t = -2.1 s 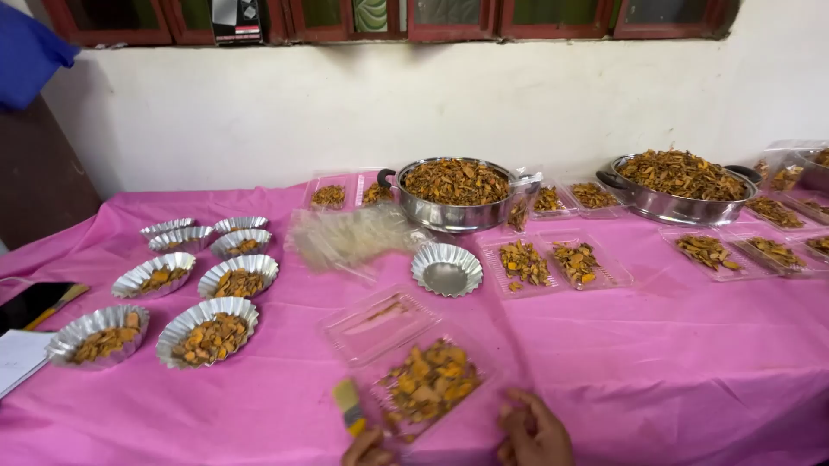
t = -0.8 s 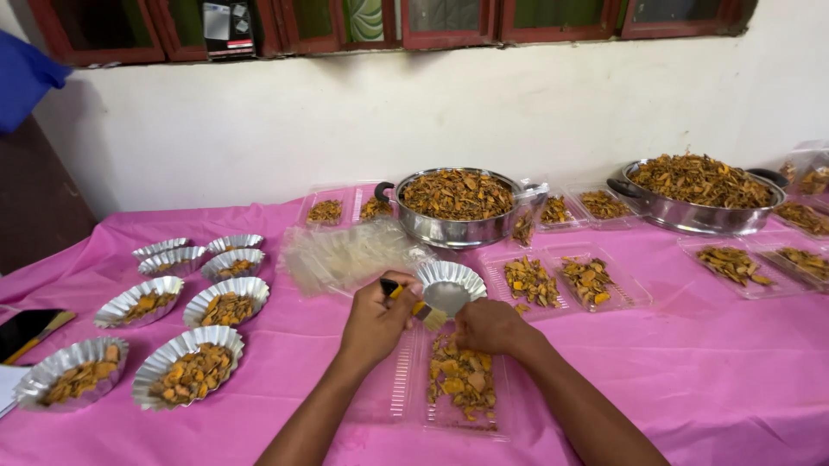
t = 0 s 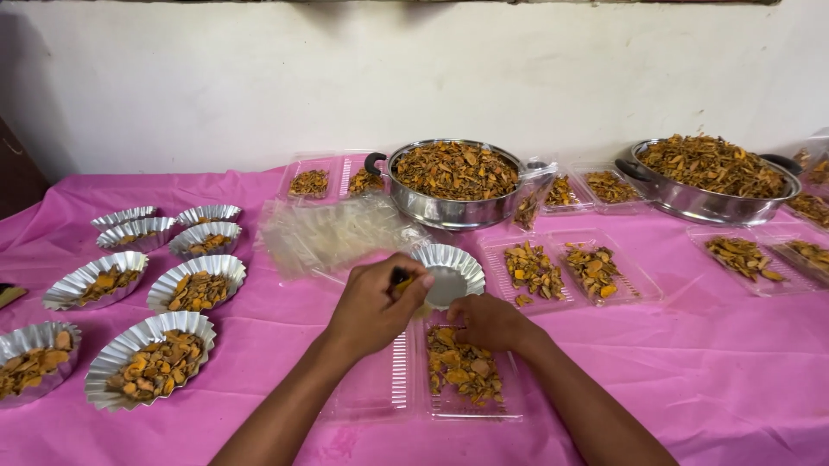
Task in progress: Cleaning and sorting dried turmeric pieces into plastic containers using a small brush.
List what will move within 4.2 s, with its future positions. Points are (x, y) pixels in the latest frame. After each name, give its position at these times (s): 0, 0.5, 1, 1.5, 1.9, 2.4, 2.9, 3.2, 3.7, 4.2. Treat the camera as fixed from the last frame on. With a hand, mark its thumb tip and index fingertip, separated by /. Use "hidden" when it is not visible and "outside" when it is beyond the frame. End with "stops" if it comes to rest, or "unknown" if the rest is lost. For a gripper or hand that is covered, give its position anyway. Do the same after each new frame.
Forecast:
small yellow-handled brush: (408, 290) (434, 259) (407, 242) (421, 249) (419, 261) (378, 267) (388, 297) (393, 288) (400, 266) (398, 254)
dried turmeric slice: hidden (450, 311) (445, 269) (455, 266) (455, 272) (454, 270) (485, 264) (482, 265) (453, 258) (450, 273)
left hand: (428, 285)/(426, 285) (440, 237)/(446, 253) (406, 237)/(411, 243) (417, 246)/(425, 250) (417, 254)/(420, 264) (367, 263)/(380, 264) (375, 302)/(380, 292) (380, 295)/(390, 273) (398, 253)/(402, 265) (385, 241)/(392, 258)
right hand: (453, 339)/(454, 331) (459, 314)/(461, 314) (460, 274)/(460, 279) (471, 273)/(471, 275) (469, 279)/(467, 281) (448, 282)/(451, 285) (470, 284)/(468, 284) (467, 281)/(465, 282) stops

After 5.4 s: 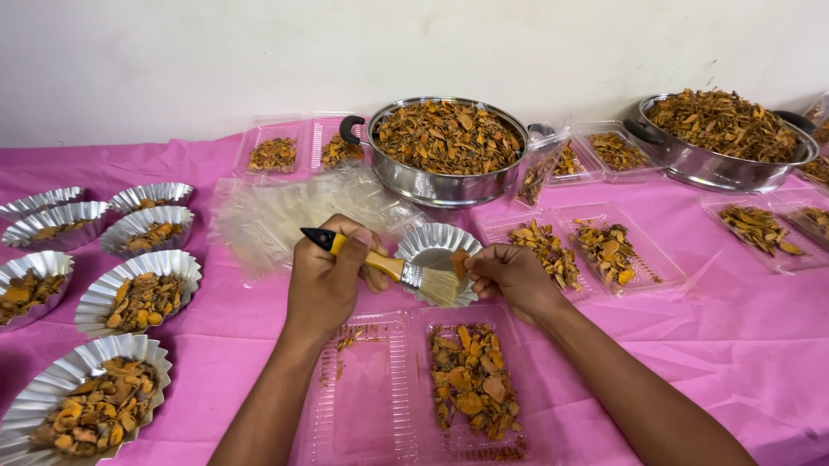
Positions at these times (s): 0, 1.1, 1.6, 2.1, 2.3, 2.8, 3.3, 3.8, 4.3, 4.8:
small yellow-handled brush: (385, 264) (402, 280) (400, 283) (407, 288) (414, 275) (417, 290) (391, 263) (387, 266) (402, 282) (412, 285)
dried turmeric slice: (460, 263) hidden (434, 290) stops
dried turmeric slice: hidden (456, 333) (459, 333) (459, 323) (453, 306) (458, 286) (473, 284) hidden hidden hidden
left hand: (368, 230)/(380, 248) (399, 258)/(402, 273) (400, 265)/(406, 276) (404, 268)/(411, 280) (413, 263)/(418, 277) (420, 274)/(418, 286) (373, 236)/(388, 252) (380, 241)/(389, 257) (401, 262)/(404, 277) (414, 270)/(416, 288)
right hand: (471, 267)/(469, 268) (471, 344)/(470, 340) (463, 345)/(466, 337) (462, 311)/(461, 307) (465, 295)/(460, 289) (471, 283)/(466, 276) (474, 283)/(469, 275) (476, 293)/(467, 279) (487, 363)/(501, 369) (483, 309)/(467, 309)

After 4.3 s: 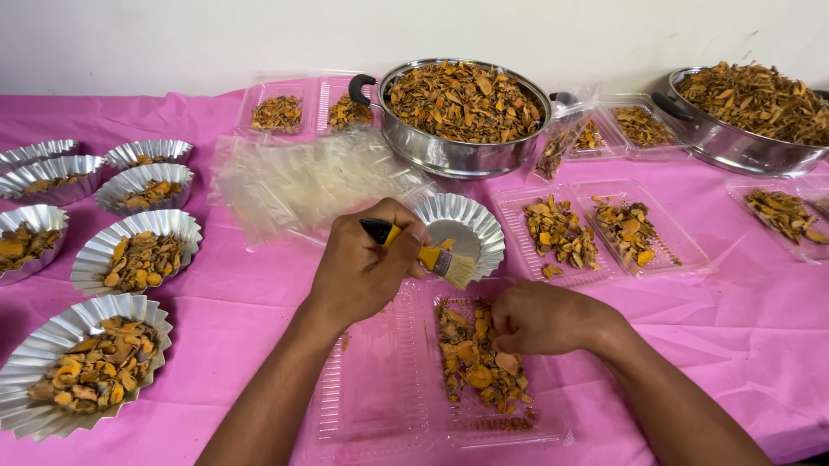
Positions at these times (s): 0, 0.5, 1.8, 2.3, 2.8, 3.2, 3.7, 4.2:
small yellow-handled brush: (422, 252) (433, 256) (411, 234) (410, 252) (412, 235) (405, 234) (422, 248) (426, 262)
dried turmeric slice: hidden (485, 289) (497, 246) (499, 241) (502, 247) (476, 262) hidden hidden
dried turmeric slice: hidden hidden hidden hidden hidden hidden (446, 323) (472, 272)
left hand: (422, 231)/(425, 247) (437, 240)/(438, 259) (399, 211)/(417, 229) (401, 217)/(411, 238) (395, 207)/(409, 224) (398, 210)/(406, 226) (419, 225)/(423, 246) (431, 243)/(428, 262)
right hand: (500, 340)/(515, 347) (499, 286)/(483, 285) (499, 252)/(492, 257) (503, 250)/(501, 255) (500, 247)/(495, 251) (486, 259)/(493, 271) (452, 323)/(456, 323) (479, 270)/(470, 268)

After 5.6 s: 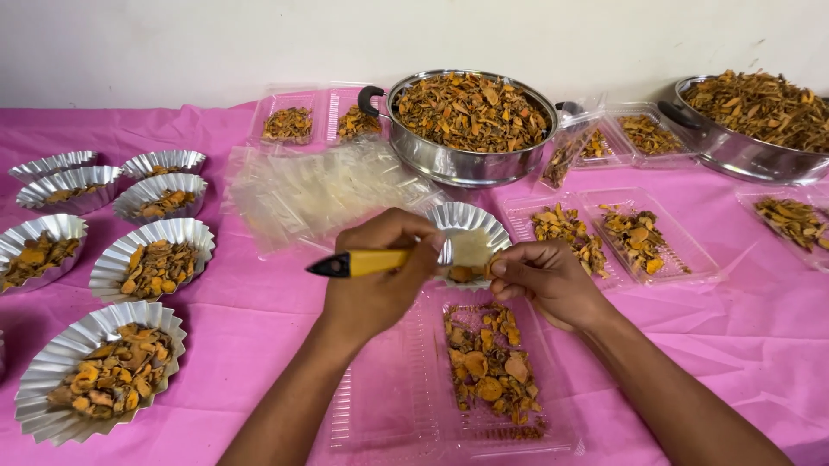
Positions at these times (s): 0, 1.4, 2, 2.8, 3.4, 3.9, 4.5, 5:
small yellow-handled brush: (402, 258) (417, 267) (421, 277) (451, 293) (463, 290) (451, 293) (459, 286) (455, 297)
dried turmeric slice: (492, 267) (474, 249) (474, 249) (474, 249) hidden hidden hidden hidden
dried turmeric slice: hidden hidden (477, 349) (492, 266) (486, 244) (478, 253) (488, 246) (488, 258)
left hand: (437, 251)/(442, 251) (444, 259)/(449, 258) (450, 268)/(449, 275) (475, 284)/(477, 288) (475, 279)/(472, 288) (467, 278)/(463, 290) (470, 283)/(463, 298) (472, 275)/(472, 291)
right hand: (498, 267)/(489, 267) (474, 360)/(474, 357) (475, 346)/(473, 352) (503, 269)/(488, 263) (497, 267)/(489, 262) (485, 272)/(483, 270) (500, 261)/(496, 261) (490, 271)/(489, 273)

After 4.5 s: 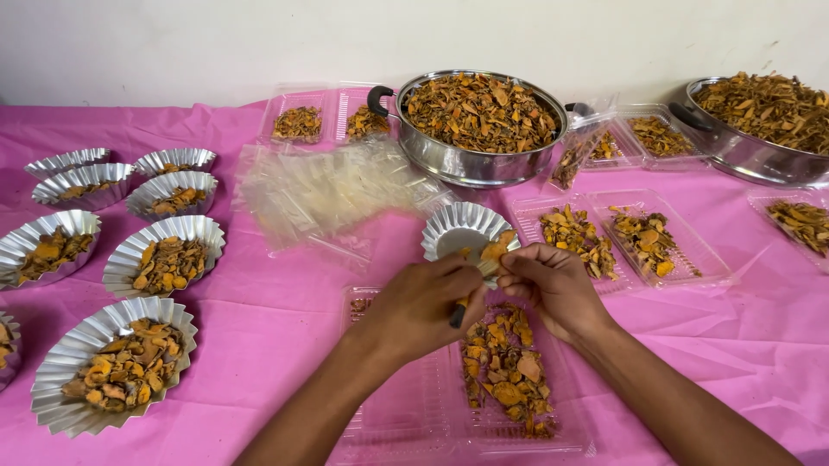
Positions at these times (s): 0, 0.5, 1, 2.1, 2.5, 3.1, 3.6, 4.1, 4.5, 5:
small yellow-handled brush: (469, 287) (465, 298) (461, 280) (415, 257) (420, 273) (434, 285) (453, 301) (453, 295) (446, 287) (470, 293)
dried turmeric slice: hidden hidden (523, 365) (523, 365) (523, 365) (523, 359) (498, 300) (502, 259) (498, 270) (498, 266)
left hand: (481, 285)/(473, 299) (483, 276)/(483, 293) (473, 285)/(470, 294) (450, 245)/(454, 242) (455, 255)/(461, 256) (468, 269)/(468, 274) (487, 290)/(489, 295) (483, 281)/(486, 288) (478, 286)/(479, 281) (481, 282)/(483, 293)
right hand: (509, 263)/(505, 262) (499, 273)/(498, 274) (507, 268)/(504, 267) (505, 259)/(508, 245) (536, 360)/(534, 351) (535, 368)/(524, 351) (512, 287)/(495, 277) (512, 266)/(509, 229) (498, 271)/(500, 236) (505, 273)/(500, 233)

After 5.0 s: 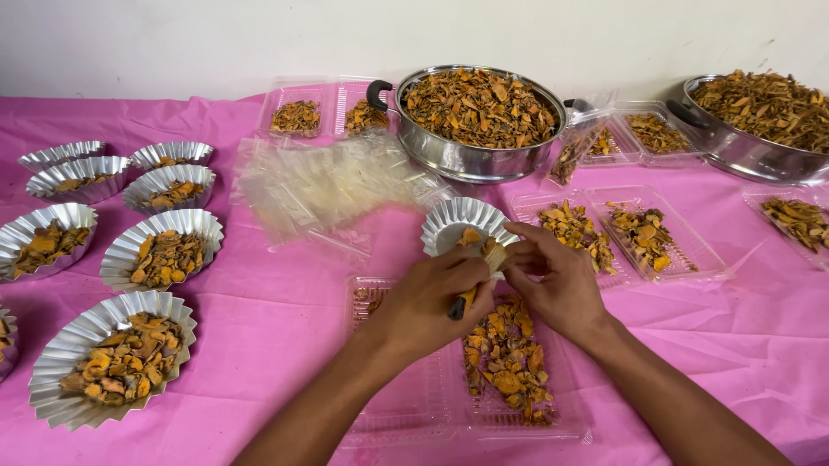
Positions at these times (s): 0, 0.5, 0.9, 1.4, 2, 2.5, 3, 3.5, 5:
small yellow-handled brush: (475, 285) (442, 297) (460, 289) (455, 295) (477, 287) (460, 300) (447, 285) (447, 280) (452, 295)
dried turmeric slice: (504, 259) (513, 241) (506, 238) (511, 248) (518, 240) (519, 241) hidden hidden hidden
left hand: (487, 275)/(489, 285) (478, 274)/(477, 283) (491, 269)/(492, 274) (484, 274)/(482, 284) (499, 281)/(503, 287) (503, 275)/(500, 283) (482, 270)/(477, 280) (483, 271)/(494, 253) (483, 281)/(490, 288)
right hand: (508, 266)/(504, 226) (519, 253)/(526, 223) (533, 259)/(525, 229) (533, 258)/(525, 234) (540, 251)/(529, 228) (538, 252)/(528, 228) (498, 244)/(499, 216) (499, 314)/(498, 318) (524, 273)/(514, 271)

